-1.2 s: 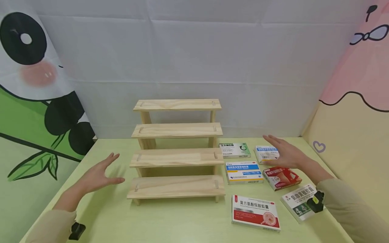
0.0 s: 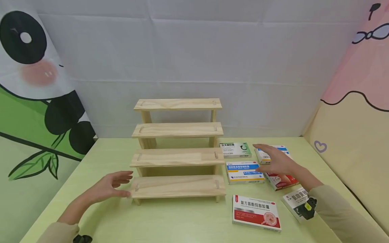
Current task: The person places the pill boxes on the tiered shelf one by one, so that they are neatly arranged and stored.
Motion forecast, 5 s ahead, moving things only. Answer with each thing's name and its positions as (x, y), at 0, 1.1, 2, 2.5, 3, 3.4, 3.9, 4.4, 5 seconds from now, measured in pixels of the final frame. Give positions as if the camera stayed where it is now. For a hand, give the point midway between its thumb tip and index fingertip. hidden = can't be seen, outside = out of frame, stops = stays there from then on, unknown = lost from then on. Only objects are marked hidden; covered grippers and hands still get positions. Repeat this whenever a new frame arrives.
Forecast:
blue and white pill box with yellow stripe: (245, 172) (245, 172) (245, 172) (245, 171) (247, 166) (251, 157) (252, 144) (248, 130) (238, 122)
right hand: (248, 157) (247, 166) (244, 170) (244, 170) (247, 165) (251, 156) (253, 144) (250, 131) (241, 123)

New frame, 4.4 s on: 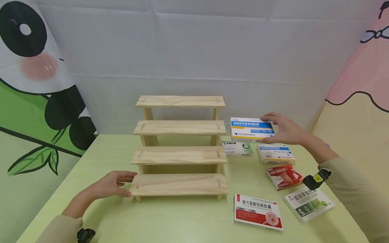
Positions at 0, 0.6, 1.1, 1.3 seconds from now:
blue and white pill box with yellow stripe: (252, 130) (242, 122) (231, 113) (226, 112)
right hand: (254, 130) (245, 122) (234, 113) (229, 111)

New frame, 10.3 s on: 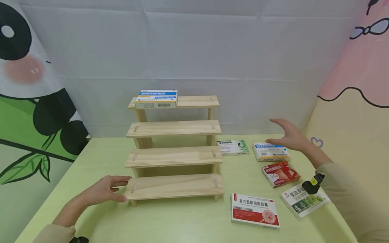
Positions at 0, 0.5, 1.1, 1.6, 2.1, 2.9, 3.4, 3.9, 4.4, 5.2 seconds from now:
blue and white pill box with top barcode: (271, 151) (271, 151) (271, 151) (271, 151) (270, 152) (267, 152) (268, 152) (268, 149) (267, 143) (261, 133)
right hand: (262, 131) (270, 141) (273, 147) (268, 148) (264, 149) (262, 151) (262, 151) (262, 148) (262, 141) (258, 132)

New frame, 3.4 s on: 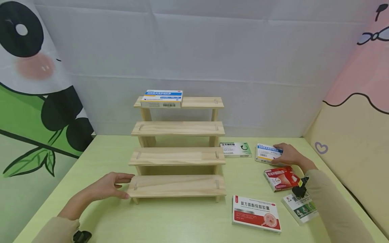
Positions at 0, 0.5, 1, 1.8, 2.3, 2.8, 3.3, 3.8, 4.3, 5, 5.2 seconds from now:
blue and white pill box with top barcode: (272, 154) (272, 152) (272, 145) (267, 135) (264, 124) (256, 115) (248, 107) (233, 103) (225, 102) (213, 99) (211, 98)
right hand: (265, 154) (266, 151) (266, 144) (262, 135) (259, 124) (252, 115) (244, 106) (230, 103) (220, 102) (209, 99) (206, 99)

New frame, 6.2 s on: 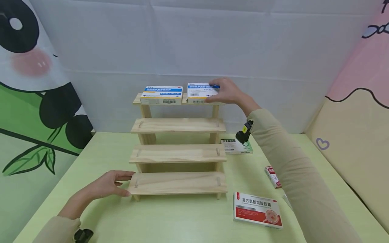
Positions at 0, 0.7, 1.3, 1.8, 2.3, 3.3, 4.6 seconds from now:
right hand: (201, 93) (200, 94) (200, 93) (209, 94) (230, 106) (244, 135) (244, 143)

